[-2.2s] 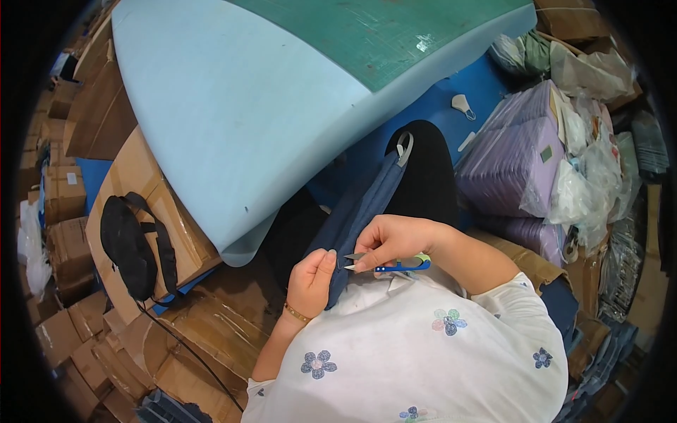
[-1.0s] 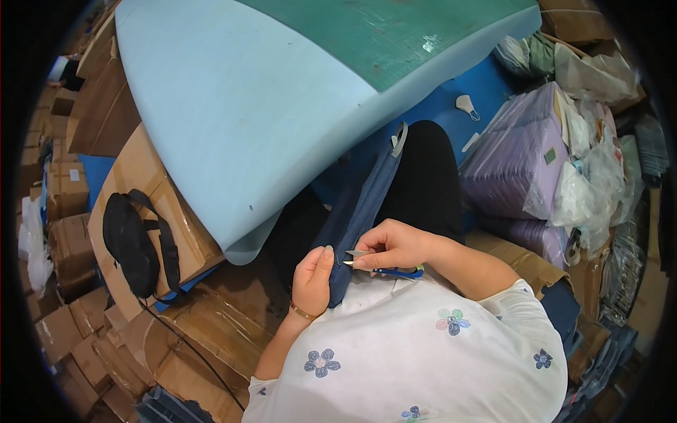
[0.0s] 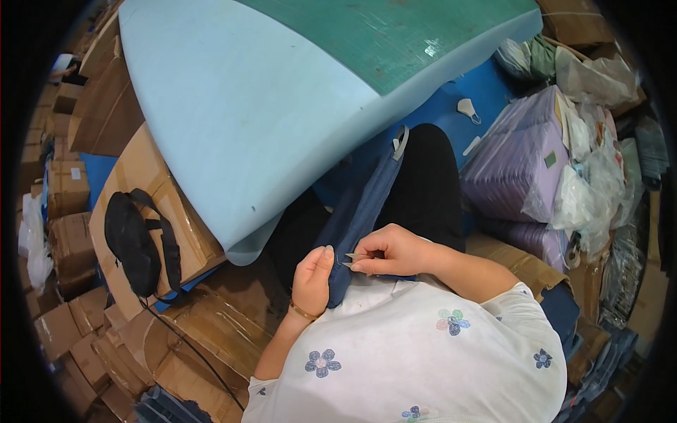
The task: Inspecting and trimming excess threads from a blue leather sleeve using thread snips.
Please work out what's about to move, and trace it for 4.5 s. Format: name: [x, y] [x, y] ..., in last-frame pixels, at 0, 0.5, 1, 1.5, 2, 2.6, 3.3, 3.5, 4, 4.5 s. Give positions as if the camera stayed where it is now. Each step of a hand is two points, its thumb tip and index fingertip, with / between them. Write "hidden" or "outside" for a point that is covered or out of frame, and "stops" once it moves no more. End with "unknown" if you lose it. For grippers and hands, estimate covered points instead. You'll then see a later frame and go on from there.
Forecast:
navy blue zippered sleeve: [358, 209] [359, 206] [352, 217] [367, 217] [361, 226] [360, 223] stops
blue-handled thread snips: [372, 263] [369, 244] [368, 223] [383, 270] [387, 280] [383, 273] [380, 274] [382, 275] stops
left hand: [330, 249]/[334, 266] [327, 248]/[330, 264] [331, 250]/[317, 255] [350, 250]/[348, 265] [360, 258]/[356, 270] [354, 252]/[353, 264] stops
right hand: [357, 272]/[365, 271] [357, 230]/[358, 233] [356, 217]/[358, 212] [367, 269]/[371, 270] [372, 284]/[383, 285] [368, 284]/[378, 281] [365, 278]/[376, 276] stops

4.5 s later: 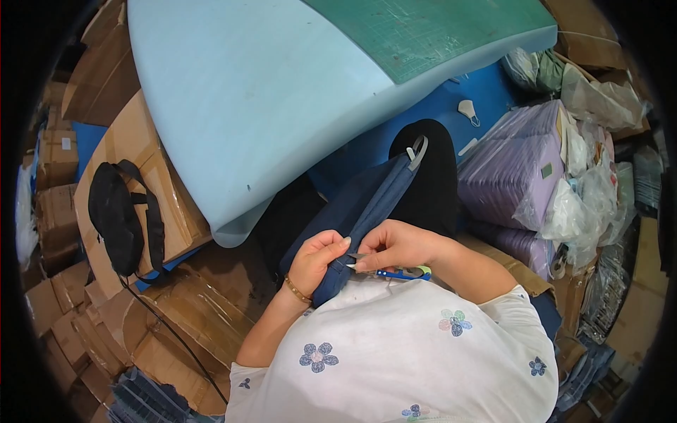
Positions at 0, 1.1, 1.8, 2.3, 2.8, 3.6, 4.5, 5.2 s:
navy blue zippered sleeve: [355, 210] [350, 209] [334, 206] [317, 191] [317, 188] [311, 180] [278, 146] [285, 153]
blue-handled thread snips: [381, 269] [381, 200] [352, 172] [350, 207] [315, 217] [307, 193] [364, 138] [394, 63]
left hand: [343, 241]/[345, 250] [332, 233]/[329, 245] [301, 237]/[304, 223] [272, 224]/[274, 211] [265, 224]/[266, 208] [256, 218]/[261, 207] [282, 182]/[264, 176] [322, 129]/[328, 96]
right hand: [359, 270]/[367, 272] [370, 191]/[373, 193] [343, 170]/[353, 168] [349, 222]/[338, 183] [320, 228]/[310, 198] [320, 207]/[309, 182] [339, 131]/[336, 133] [390, 72]/[398, 49]

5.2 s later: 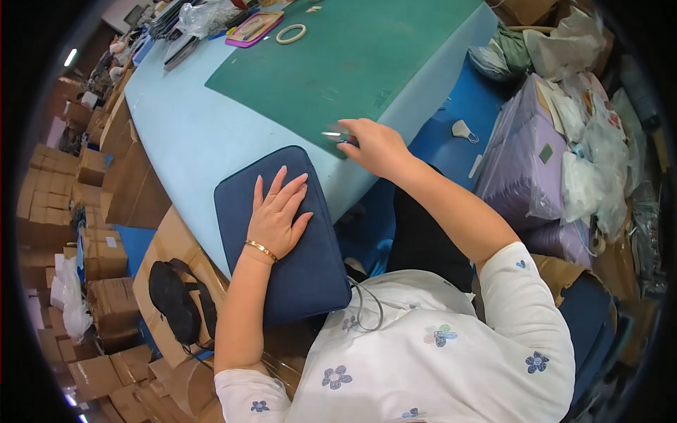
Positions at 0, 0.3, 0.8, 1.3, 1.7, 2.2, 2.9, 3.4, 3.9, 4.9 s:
navy blue zippered sleeve: [286, 238] [285, 238] [284, 240] [294, 264] [295, 264] [290, 258] [348, 275] [355, 277] stops
blue-handled thread snips: [345, 137] [339, 155] [347, 207] [327, 196] [336, 198] [346, 213] [353, 250] [372, 259] [413, 283] [399, 309]
left hand: [308, 213]/[304, 186] [312, 217]/[308, 188] [310, 217]/[301, 195] [327, 248]/[313, 223] [323, 245]/[313, 223] [289, 212]/[270, 189] [339, 284]/[339, 295] [357, 289]/[356, 305] [374, 300]/[366, 315] [374, 290]/[374, 303]
right hand: [344, 147]/[344, 123] [337, 164]/[338, 144] [330, 217]/[345, 217] [311, 211]/[324, 201] [315, 207]/[325, 208] [334, 247]/[335, 228] [362, 268]/[356, 249] [374, 276]/[368, 256] [403, 295]/[405, 292] [388, 318]/[393, 320]

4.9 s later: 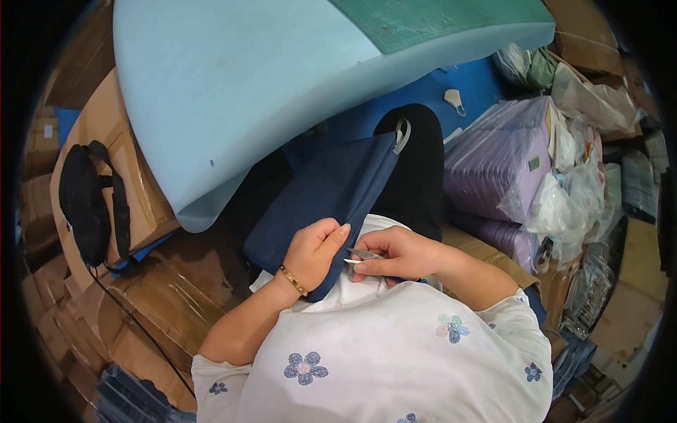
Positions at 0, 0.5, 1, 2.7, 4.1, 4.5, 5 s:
navy blue zippered sleeve: [326, 205] [328, 203] [328, 204] [329, 201] [323, 197] [283, 199] [229, 171]
blue-handled thread snips: [372, 260] [373, 261] [372, 263] [366, 263] [376, 214] [370, 176] [322, 207]
left hand: [345, 228]/[338, 242] [345, 230]/[340, 245] [346, 233]/[341, 246] [339, 229]/[335, 246] [325, 224]/[323, 242] [224, 227]/[202, 206] [286, 91]/[266, 77]
right hand: [358, 268]/[359, 270] [359, 269]/[359, 273] [358, 271]/[357, 273] [352, 270]/[351, 272] [362, 221]/[368, 211] [343, 192]/[363, 164] [290, 175]/[292, 178]

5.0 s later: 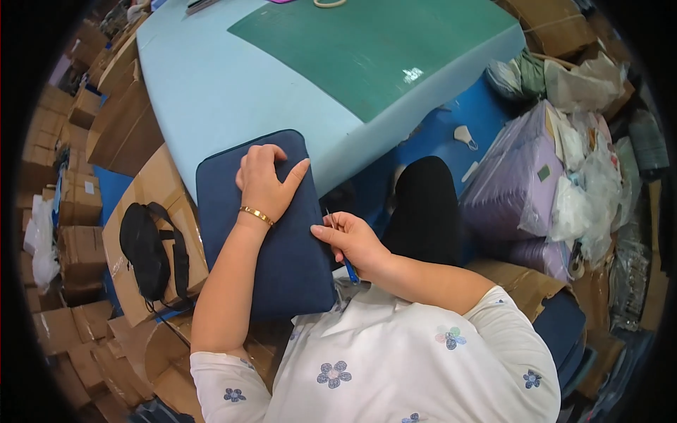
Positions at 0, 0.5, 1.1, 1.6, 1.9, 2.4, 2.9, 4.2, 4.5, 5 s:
blue-handled thread snips: [343, 249] [339, 203] [323, 189] [323, 189] [322, 189] [323, 190] [324, 190] [318, 188] stops
left hand: [304, 164]/[288, 155] [290, 184]/[275, 177] stops
right hand: [315, 226]/[319, 229] [333, 209]/[327, 195] [319, 194]/[324, 185] [314, 195]/[325, 197] [318, 196]/[328, 199] [316, 193]/[327, 199] [316, 196]/[327, 201] [317, 196]/[329, 195] [317, 195]/[324, 192] [320, 189]/[325, 184]

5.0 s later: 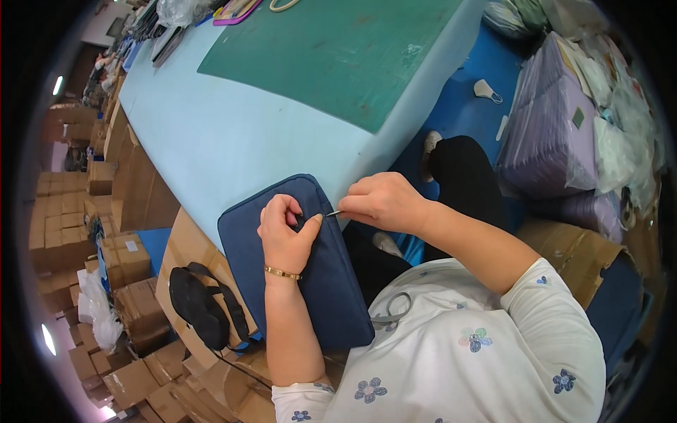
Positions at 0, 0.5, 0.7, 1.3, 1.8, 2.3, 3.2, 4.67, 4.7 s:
navy blue zippered sleeve: [297, 262] [297, 262] [296, 263] [298, 263] [298, 263] [297, 264] [298, 265] [296, 219] [295, 216]
blue-handled thread snips: [341, 213] [354, 190] [349, 207] [344, 217] [344, 218] [345, 219] [347, 216] [313, 204] [312, 201]
left hand: [317, 218]/[297, 213] [315, 217]/[293, 212] [317, 220]/[294, 212] [317, 220]/[296, 211] [317, 220]/[297, 210] [318, 220]/[298, 210] [316, 220]/[295, 211] [292, 201]/[277, 195] [291, 199]/[277, 192]
right hand: [347, 215]/[350, 208] [338, 202]/[345, 204] [339, 214]/[351, 216] [338, 226]/[352, 228] [339, 227]/[350, 230] [340, 226]/[355, 224] [343, 224]/[353, 218] [315, 216]/[321, 211] [314, 215]/[321, 210]

